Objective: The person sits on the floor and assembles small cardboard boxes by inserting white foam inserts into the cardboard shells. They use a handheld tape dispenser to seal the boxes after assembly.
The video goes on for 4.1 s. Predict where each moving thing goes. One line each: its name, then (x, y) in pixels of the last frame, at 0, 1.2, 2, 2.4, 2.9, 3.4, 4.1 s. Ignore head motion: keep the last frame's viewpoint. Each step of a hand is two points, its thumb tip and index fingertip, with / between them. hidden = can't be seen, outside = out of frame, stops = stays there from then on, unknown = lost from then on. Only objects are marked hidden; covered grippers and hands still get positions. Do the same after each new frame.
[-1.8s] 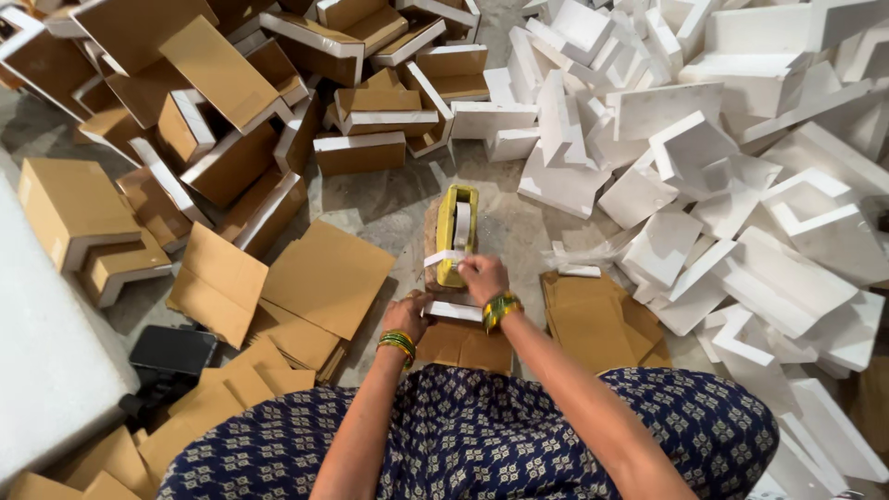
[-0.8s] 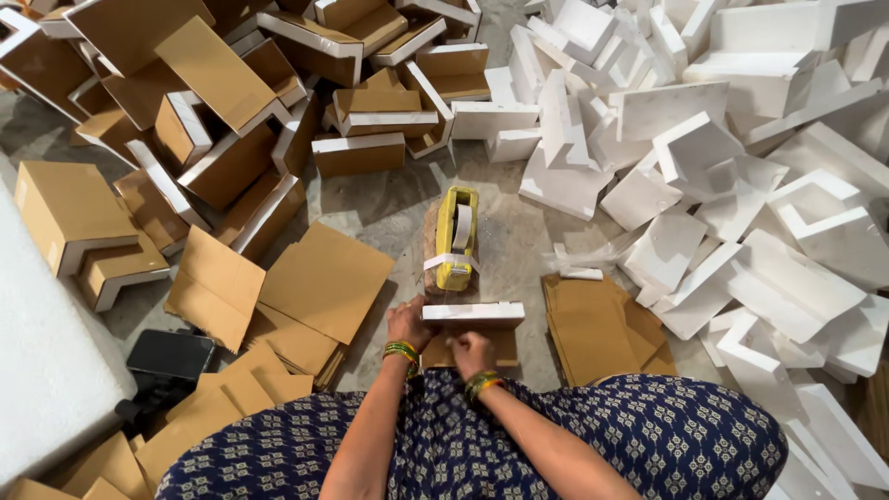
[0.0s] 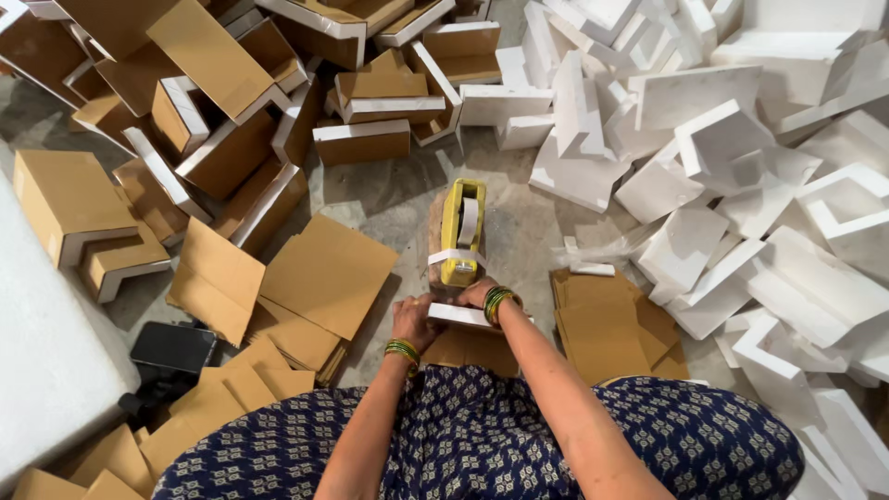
cardboard-covered foam corner piece: (467, 337) (461, 309) (430, 334) stops
left hand: (446, 328)/(438, 303) (442, 326)/(413, 279) (455, 315)/(465, 295) (450, 322)/(452, 305) (456, 339)/(440, 302) (456, 334)/(442, 308) (465, 328)/(447, 307)
right hand: (457, 305)/(465, 305) (472, 313)/(488, 291) (489, 271)/(489, 260) (470, 283)/(475, 274) (454, 344)/(461, 339) (468, 300)/(472, 294) (481, 302)/(481, 296)

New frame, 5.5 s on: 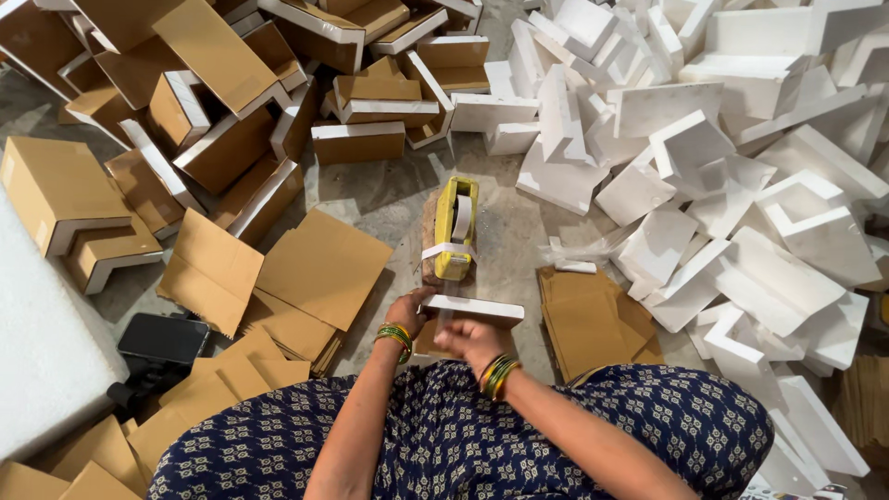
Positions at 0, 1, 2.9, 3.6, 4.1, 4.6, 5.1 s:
white L-shaped foam insert: (656, 246) (656, 246) (656, 246) (656, 246) (656, 246) (656, 246) (647, 262)
small creased cardboard sheet: (585, 321) (585, 321) (585, 321) (585, 321) (543, 287) (507, 320) (507, 320)
small flat cardboard sheet: hidden hidden hidden hidden (566, 329) (522, 349) (522, 349)
left hand: (428, 317)/(433, 291) (439, 321)/(436, 297) (373, 335)/(361, 311) (387, 334)/(378, 312) (384, 341)/(377, 317) (391, 344)/(385, 320) (420, 325)/(410, 295)
right hand: (443, 337)/(445, 332) (442, 288)/(446, 290) (535, 66)/(532, 47) (559, 294)/(568, 255) (568, 258)/(572, 254) (604, 267)/(613, 250) (673, 246)/(675, 221)

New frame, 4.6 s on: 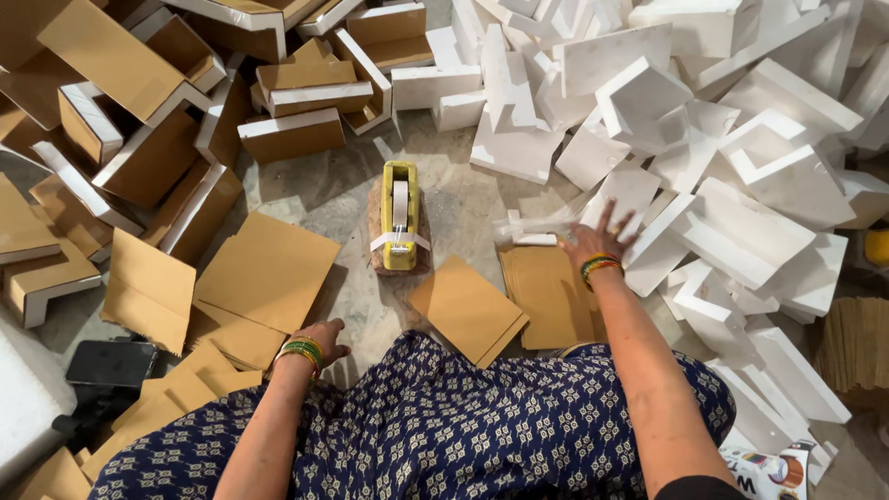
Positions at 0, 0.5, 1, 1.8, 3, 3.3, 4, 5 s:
white L-shaped foam insert: (620, 199) (591, 240) (369, 327) (385, 345) (367, 318) (333, 313) (404, 265) (399, 316)
small creased cardboard sheet: (468, 310) (468, 310) (460, 309) (469, 269) (428, 244) (403, 316) (397, 307) (413, 347)
left hand: (349, 349)/(342, 324) (374, 327)/(362, 296) (342, 317)/(333, 292) (355, 318)/(358, 298) (344, 304)/(347, 281) (343, 302)/(363, 287) (354, 325)/(358, 284) (385, 328)/(385, 307)
right hand: (568, 241)/(576, 222) (629, 214)/(630, 187) (448, 355)/(459, 287) (519, 261)/(505, 251) (498, 235)/(488, 218) (449, 281)/(434, 268) (438, 306)/(449, 261) (443, 330)/(447, 300)

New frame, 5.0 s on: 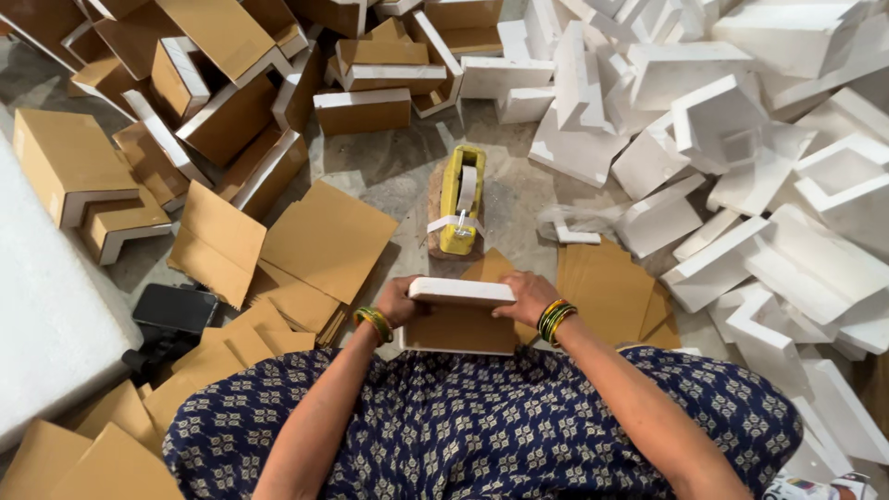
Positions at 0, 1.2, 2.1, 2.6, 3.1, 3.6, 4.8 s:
white L-shaped foam insert: (460, 293) (505, 210) (422, 254) (437, 222) (446, 221) (422, 250) (423, 247)
small creased cardboard sheet: (458, 328) (542, 194) (460, 238) (479, 214) (486, 209) (456, 235) (423, 273)
large creased cardboard sheet: (329, 240) (346, 208) (394, 255) (398, 234) (405, 232) (389, 263) (372, 265)
left hand: (434, 305)/(434, 285) (300, 219)/(315, 221) (426, 267)/(441, 256) (401, 259)/(412, 242) (417, 268)/(422, 249) (402, 276)/(404, 267) (419, 294)/(416, 280)
right hand: (492, 314)/(497, 286) (528, 242)/(516, 226) (472, 280)/(466, 261) (497, 249)/(506, 237) (508, 243)/(518, 230) (482, 268)/(493, 256) (476, 275)/(463, 243)

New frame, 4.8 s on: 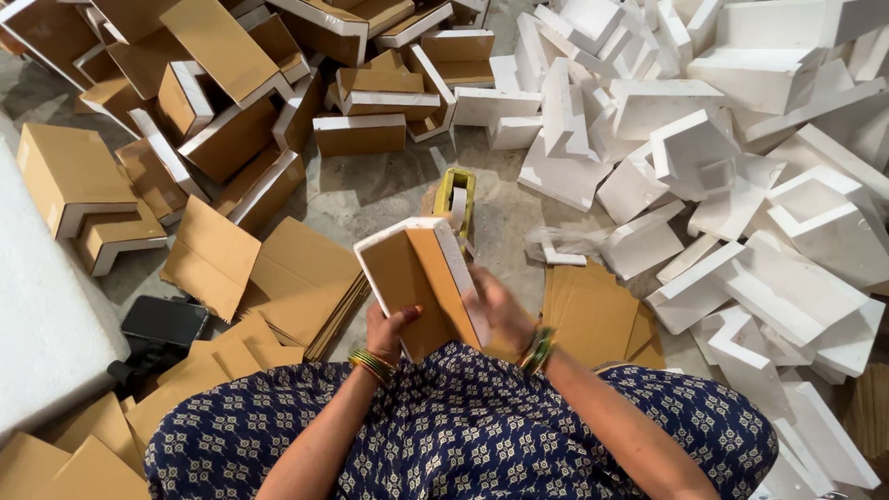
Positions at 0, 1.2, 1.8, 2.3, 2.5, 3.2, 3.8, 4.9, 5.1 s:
white L-shaped foam insert: (421, 264) (437, 289) (437, 287) (433, 288) (432, 290) (427, 289) (426, 291) (422, 293) (418, 296)
small creased cardboard sheet: (421, 289) (440, 323) (437, 318) (435, 316) (432, 317) (425, 317) (432, 322) (428, 327) (421, 327)
left hand: (416, 310)/(413, 296) (431, 302)/(421, 276) (408, 279)/(401, 279) (396, 271)/(394, 265) (396, 269)/(398, 271) (460, 297)/(443, 266) (448, 302)/(442, 286) (454, 312)/(435, 291) (455, 311)/(436, 285)
right hand: (471, 291)/(460, 261) (464, 298)/(456, 277) (461, 297)/(481, 282) (483, 281)/(469, 284) (485, 281)/(471, 288) (483, 282)/(469, 289) (455, 235)/(459, 236) (474, 290)/(473, 286) (453, 282)/(455, 283)

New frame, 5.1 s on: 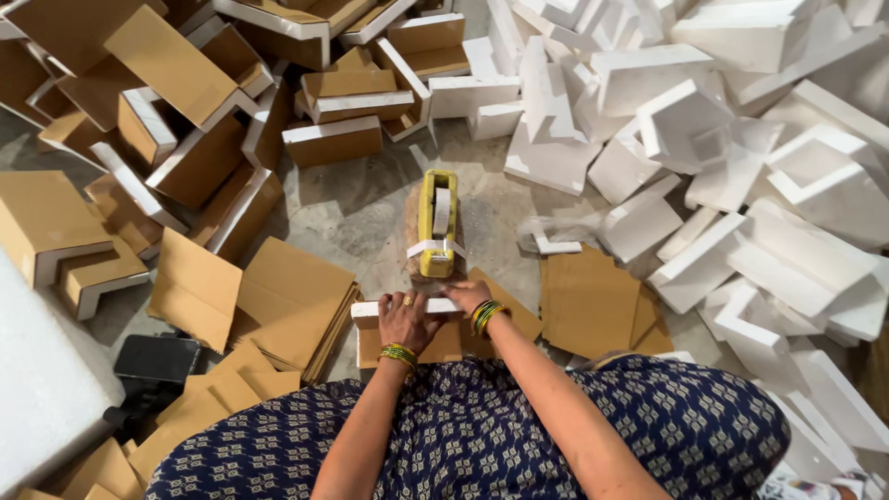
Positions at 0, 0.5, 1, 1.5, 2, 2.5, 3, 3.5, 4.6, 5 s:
white L-shaped foam insert: (407, 308) (409, 310) (421, 306) (454, 305) (457, 304) (465, 305) (467, 303) (469, 311) (469, 322) (455, 289)
small creased cardboard sheet: (414, 340) (415, 342) (432, 339) (457, 339) (463, 340) (466, 340) (468, 339) (466, 344) (457, 347) (458, 339)
left hand: (445, 321)/(422, 297) (442, 322)/(423, 300) (441, 318)/(435, 290) (423, 317)/(421, 290) (420, 318)/(421, 292) (420, 319)/(421, 292) (430, 318)/(426, 293) (433, 324)/(428, 304) (441, 312)/(443, 274) (446, 304)/(433, 262)
right hand: (442, 289)/(445, 289) (461, 292)/(461, 290) (467, 317)/(469, 302) (495, 320)/(502, 292) (446, 254)/(448, 251) (433, 338)/(434, 331) (440, 331)/(451, 329) (436, 295)/(446, 294) (476, 261)/(467, 272) (457, 311)/(445, 262)

